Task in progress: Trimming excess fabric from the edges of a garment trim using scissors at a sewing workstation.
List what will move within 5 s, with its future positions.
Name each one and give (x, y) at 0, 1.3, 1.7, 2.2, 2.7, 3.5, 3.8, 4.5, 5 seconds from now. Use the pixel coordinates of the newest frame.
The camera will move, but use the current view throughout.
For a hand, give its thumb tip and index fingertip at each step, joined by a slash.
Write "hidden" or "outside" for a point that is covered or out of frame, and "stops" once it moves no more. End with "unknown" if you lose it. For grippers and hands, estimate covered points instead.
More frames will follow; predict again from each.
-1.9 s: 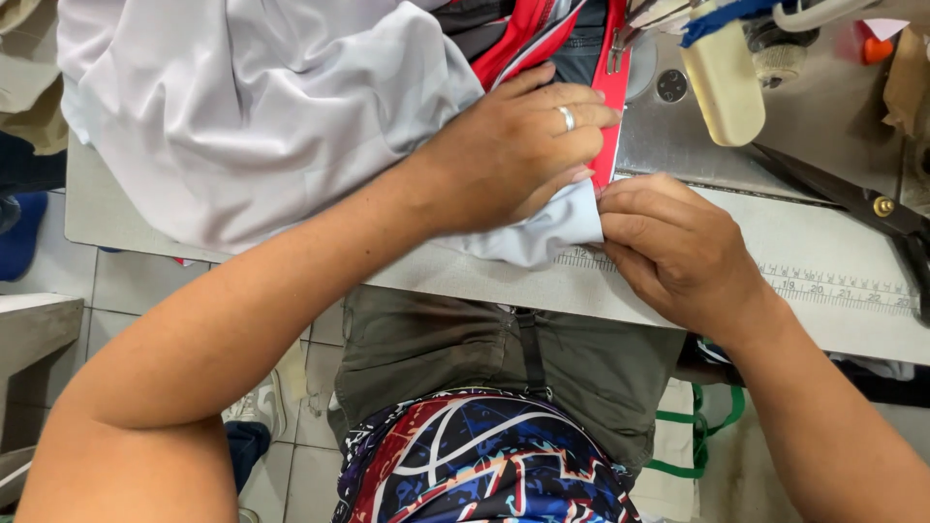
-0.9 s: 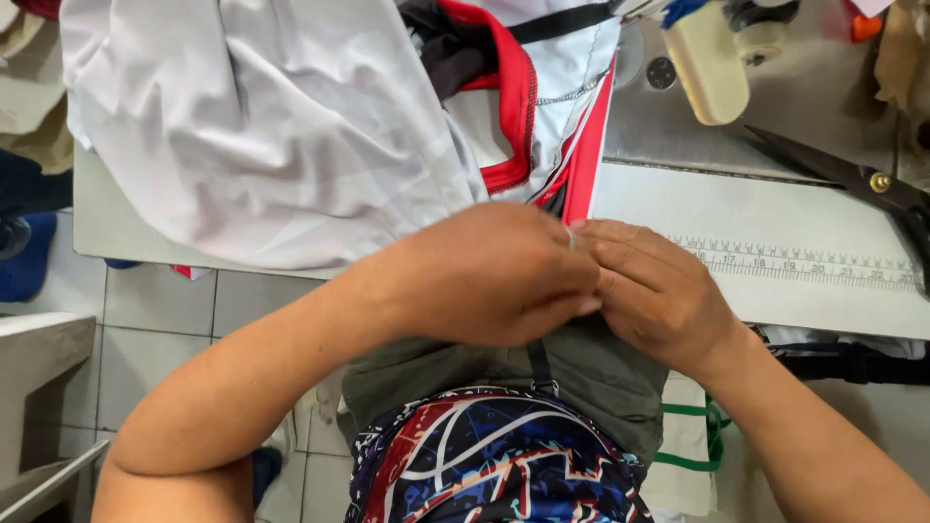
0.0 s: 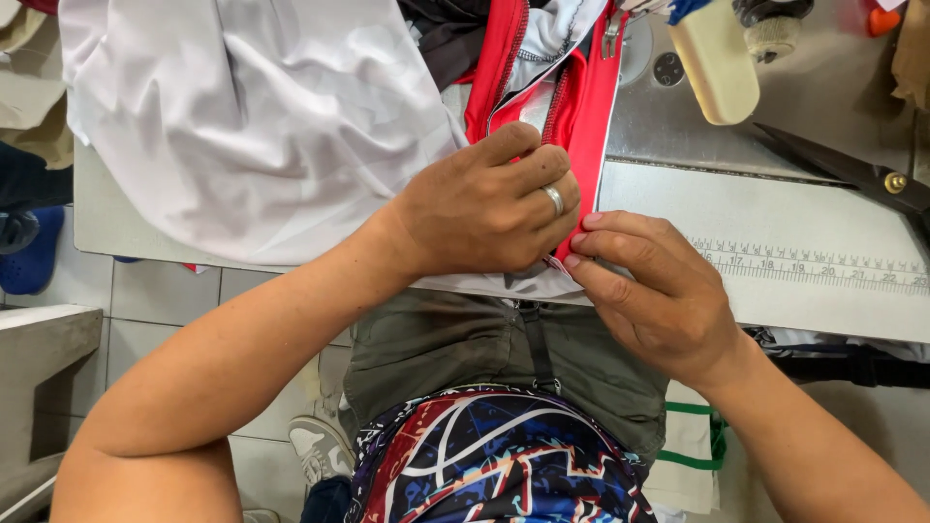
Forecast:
white jersey with red trim: (349, 123) (314, 104) (307, 105) (335, 131) (328, 128) (328, 129) (320, 124) (311, 96) (320, 109)
left hand: (572, 181)/(549, 203) (537, 145)/(581, 126) (523, 225)/(498, 159) (534, 250)/(522, 255) (546, 201)/(541, 214) (599, 276)/(607, 170) (588, 275)/(582, 142) (581, 182)/(568, 109) (585, 131)/(551, 142)
right hand: (580, 264)/(572, 264) (579, 197)/(581, 196) (574, 181)/(584, 182) (585, 180)/(578, 184) (584, 190)/(581, 186) (584, 227)/(580, 226) (584, 226)/(581, 226) (585, 167)/(590, 165) (602, 151)/(597, 142)

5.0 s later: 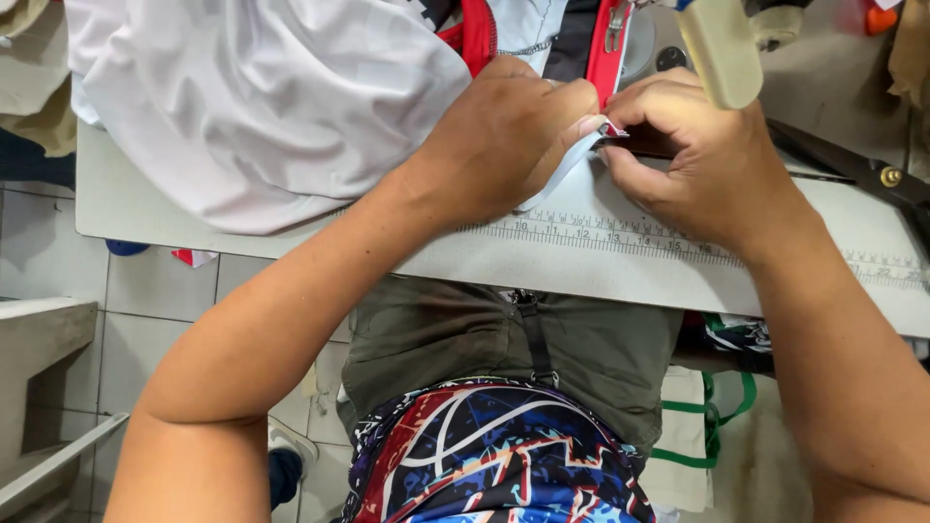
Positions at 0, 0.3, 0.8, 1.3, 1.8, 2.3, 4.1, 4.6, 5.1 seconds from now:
white jersey with red trim: (334, 94) (333, 91) (337, 67) (339, 74) (336, 66) (327, 53) (303, 40) (256, 58) (192, 82)
left hand: (594, 121)/(561, 132) (601, 159)/(562, 142) (571, 164)/(565, 164) (558, 186)/(572, 176) (557, 160)/(566, 156) (560, 120)/(583, 120) (605, 121)/outside unknown
right hand: (611, 141)/(607, 132) (607, 142)/(601, 144) (601, 159)/(599, 153) (591, 212)/(603, 177) (592, 182)/(612, 141) (599, 151)/(619, 99) unknown

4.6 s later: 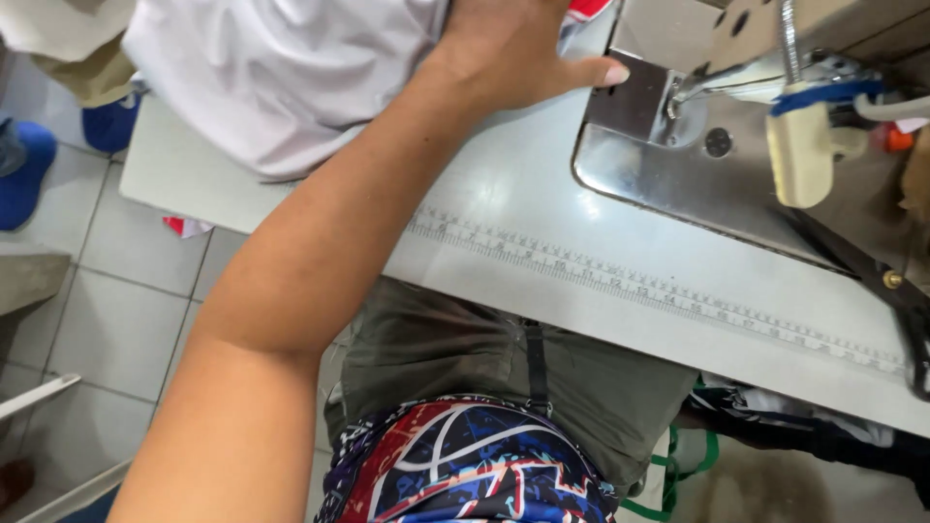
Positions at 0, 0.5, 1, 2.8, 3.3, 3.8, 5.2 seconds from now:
white jersey with red trim: (353, 71) (300, 87) (332, 115) (424, 196) (425, 185) (412, 203) (358, 151)
black tailor's scissors: (889, 279) (889, 279) (709, 236) (841, 278) stops

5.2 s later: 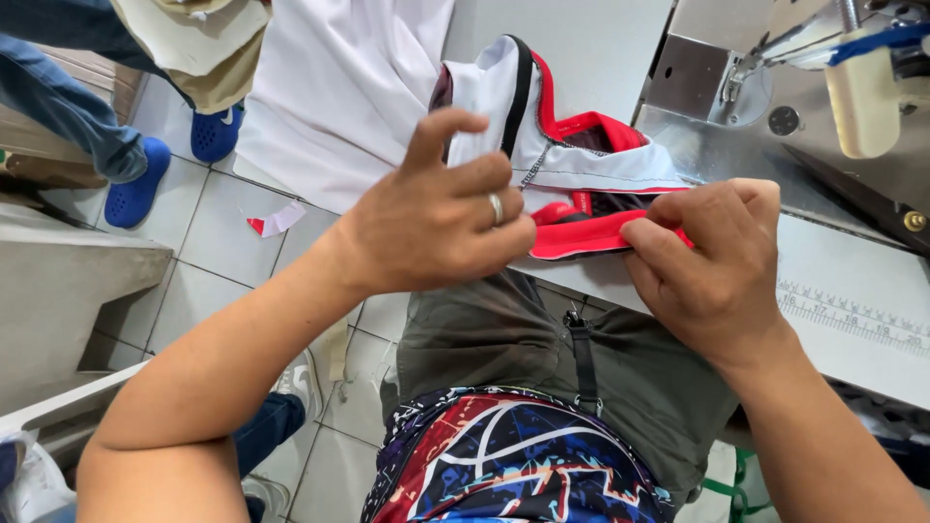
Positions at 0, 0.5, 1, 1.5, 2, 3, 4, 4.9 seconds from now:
white jersey with red trim: (429, 109) (431, 124) (444, 136) (464, 147) (475, 148) (475, 148) (444, 123) (481, 143)
black tailor's scissors: (904, 216) (904, 216) (904, 216) (862, 206) (731, 293) (719, 279) (843, 332) (769, 298)
left hand: (523, 199)/(502, 230) (552, 249)/(543, 232) (580, 221)/(578, 229) (653, 230)/(645, 237) (657, 223)/(656, 229) (658, 223)/(658, 226) (592, 123)/(582, 113) (714, 215)/(714, 230)
right hand: (651, 214)/(635, 236) (631, 229)/(625, 219) (660, 222)/(652, 215) (827, 197)/(844, 185) (697, 282)/(696, 281) (684, 273)/(684, 273) (837, 311)/(805, 298) (725, 284)/(725, 277)

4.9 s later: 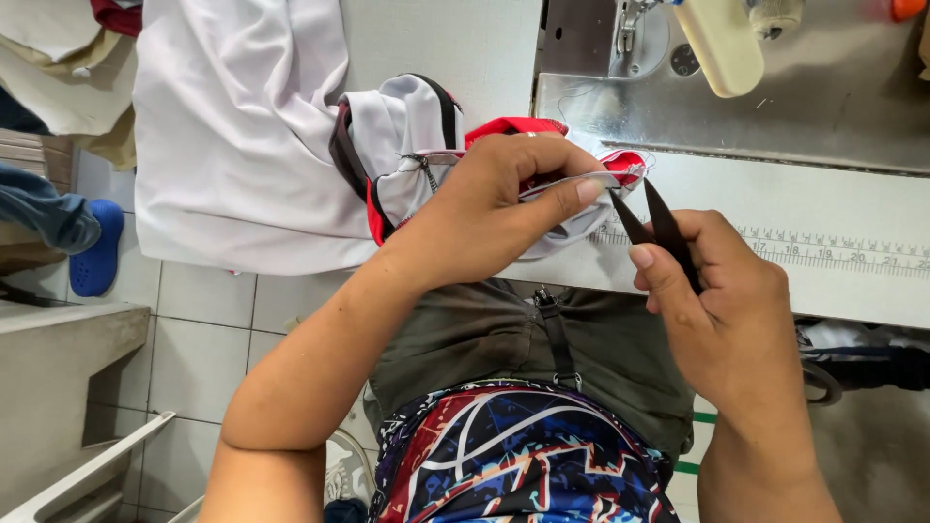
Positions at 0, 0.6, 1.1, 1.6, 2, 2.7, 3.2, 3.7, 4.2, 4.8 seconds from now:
white jersey with red trim: (341, 160) (339, 164) (340, 165) (339, 167) (339, 168) (331, 171) stops
black tailor's scissors: (674, 259) (670, 255) (670, 256) (669, 249) (665, 247) (796, 125) (830, 177) stops
left hand: (599, 185)/(609, 198) (597, 180)/(603, 206) (598, 178)/(608, 201) (598, 186)/(606, 210) (596, 183)/(603, 206) (601, 186)/(589, 219) (604, 186)/(594, 220) (609, 196)/(587, 227) (612, 197)/(598, 225) (585, 152)/(495, 173)
right hand: (643, 248)/(645, 238) (639, 244)/(645, 238) (639, 246)/(644, 241) (637, 235)/(642, 231) (636, 235)/(635, 228) (779, 129)/(784, 105) (629, 192)/(644, 200) (757, 223)/(751, 222) (643, 213)/(654, 229) (697, 278)/(702, 279)

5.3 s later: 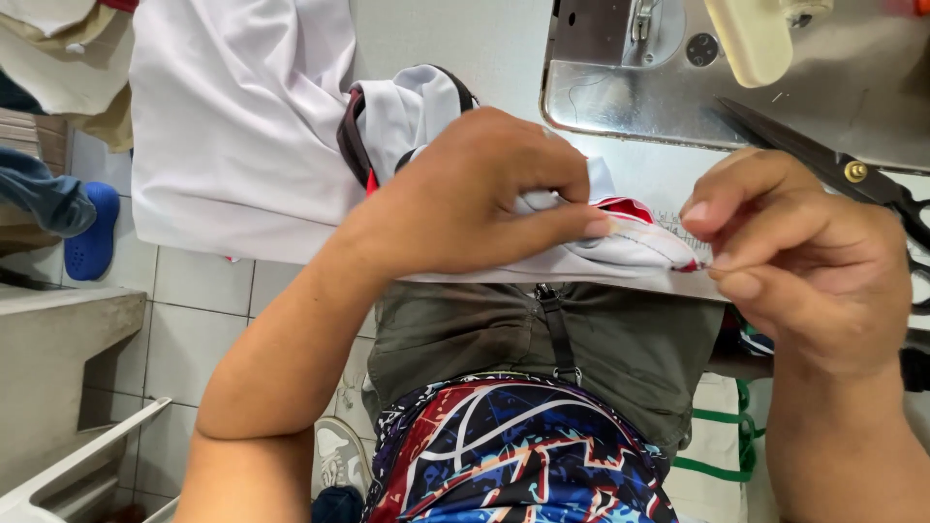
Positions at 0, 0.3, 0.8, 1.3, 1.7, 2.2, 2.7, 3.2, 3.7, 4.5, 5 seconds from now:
white jersey with red trim: (349, 160) (347, 163) (346, 156) (328, 149) (340, 145) (364, 169) (332, 178) (345, 166) (342, 163) (337, 164) (346, 164)
left hand: (612, 226)/(560, 224) (634, 292)/(638, 213) (614, 264)/(526, 241) (554, 243)/(529, 217) (513, 245)/(516, 229) (308, 142)/(305, 153) (559, 279)/(558, 237) (550, 241)/(582, 169) (552, 237)/(583, 187) (543, 230)/(564, 180) (612, 193)/(590, 209)
right hand: (722, 279)/(716, 264) (689, 260)/(689, 252) (684, 283)/(689, 286) (715, 417)/(698, 343) (598, 268)/(587, 253) (609, 177)/(609, 162) (652, 202)/(621, 196) (628, 238)/(594, 239) (585, 230)/(582, 231) (769, 268)/(758, 265) (743, 204)/(760, 166)

